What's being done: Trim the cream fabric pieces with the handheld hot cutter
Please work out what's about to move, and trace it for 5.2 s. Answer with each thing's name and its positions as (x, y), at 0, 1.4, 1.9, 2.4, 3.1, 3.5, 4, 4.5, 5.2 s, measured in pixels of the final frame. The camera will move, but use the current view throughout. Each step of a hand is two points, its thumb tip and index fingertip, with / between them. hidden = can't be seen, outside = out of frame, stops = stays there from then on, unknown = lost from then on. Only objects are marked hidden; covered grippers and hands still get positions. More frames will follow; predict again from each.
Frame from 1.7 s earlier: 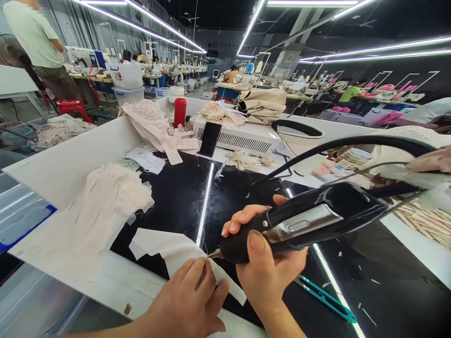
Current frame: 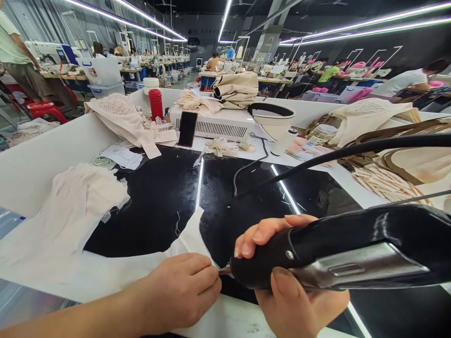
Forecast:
black handheld hot cutter: (342, 252) (305, 236) (309, 231) (306, 231) (305, 237) (307, 237) (298, 223) (286, 209) (269, 197)
cream fabric piece: (185, 258) (187, 258) (190, 261) (192, 265) (187, 273) (193, 275) (195, 277) (196, 276) (196, 269)
left hand: (214, 284)/(220, 282) (196, 270)/(212, 266) (197, 273)/(216, 269) (200, 288)/(216, 274) (187, 251)/(194, 249) (193, 294)/(208, 260) (198, 298)/(208, 262) (198, 297)/(209, 263) (199, 296)/(212, 260)
right hand: (275, 259)/(290, 223) (266, 238)/(282, 210) (260, 228)/(278, 206) (256, 232)/(274, 205) (253, 239)/(274, 211) (249, 237)/(272, 211) (247, 226)/(268, 200) (234, 213)/(257, 193) (220, 200)/(243, 192)

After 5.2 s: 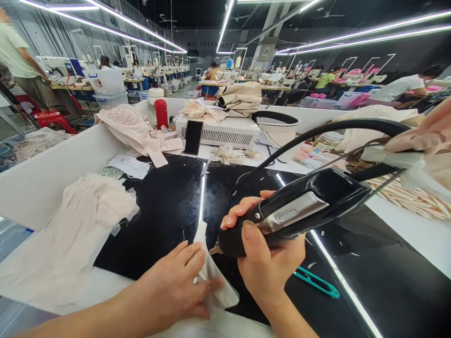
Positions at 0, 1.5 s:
black handheld hot cutter: (292, 212) (313, 182)
left hand: (213, 317)/(225, 276) (216, 268)/(217, 261)
right hand: (238, 214)/(262, 206) (255, 222)/(268, 198)

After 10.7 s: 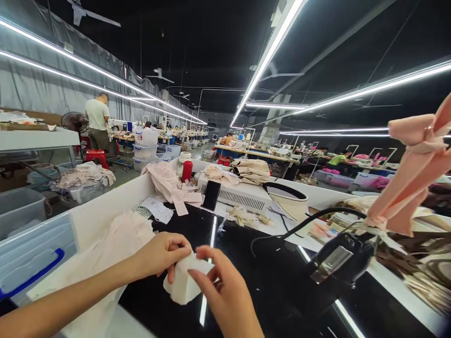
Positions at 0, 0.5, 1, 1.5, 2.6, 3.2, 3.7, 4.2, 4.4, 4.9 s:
cream fabric piece: (187, 280) (187, 276) (208, 235) (215, 239) (214, 235) (209, 236) (217, 236) stops
left hand: (194, 249)/(190, 258) (194, 247)/(192, 255) (192, 216)/(187, 221) (194, 244)/(197, 249) (201, 243)/(200, 228) (181, 230)/(185, 219) (129, 218)/(127, 224) (131, 227)/(131, 227) (127, 227)/(130, 227) (134, 230)/(141, 230)
right hand: (183, 272)/(187, 257) (192, 276)/(195, 282) (225, 243)/(226, 248) (240, 248)/(232, 247) (218, 234)/(219, 227) (225, 230)/(226, 225) (219, 241)/(214, 237) (204, 255)/(197, 253) (186, 254)/(178, 254) (155, 239)/(152, 243)

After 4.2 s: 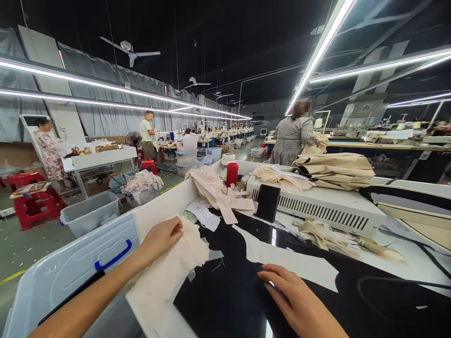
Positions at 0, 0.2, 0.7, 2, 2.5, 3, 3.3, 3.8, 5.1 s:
cream fabric piece: (171, 263) (171, 262) (173, 264) outside outside outside outside outside outside
left hand: (178, 232)/(179, 232) (175, 232)/(178, 233) (181, 235)/(188, 237) (233, 327)/(220, 333) outside outside outside outside outside
right hand: (264, 281)/(254, 276) (239, 274)/(229, 271) (202, 248)/(200, 253) unknown

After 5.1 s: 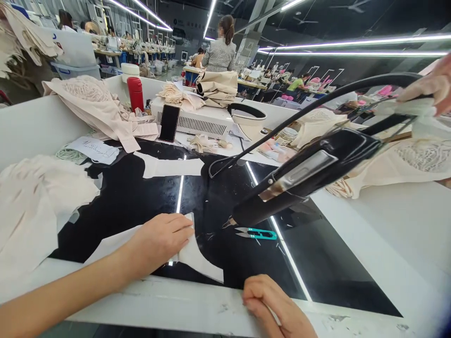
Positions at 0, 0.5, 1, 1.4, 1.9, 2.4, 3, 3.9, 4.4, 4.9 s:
black handheld hot cutter: (303, 178) (303, 178) (303, 178) (256, 167) (255, 174) (253, 177) (253, 174) (257, 174) (252, 175) (248, 176)
cream fabric piece: (176, 248) (178, 249) (171, 253) (159, 251) (158, 251) (157, 252) (155, 253) stops
left hand: (187, 235)/(194, 233) (187, 240)/(197, 240) (198, 246)/(201, 244) (202, 247)/(202, 242) (203, 247)/(202, 242) (201, 247)/(201, 242) (197, 247)/(198, 241) stops

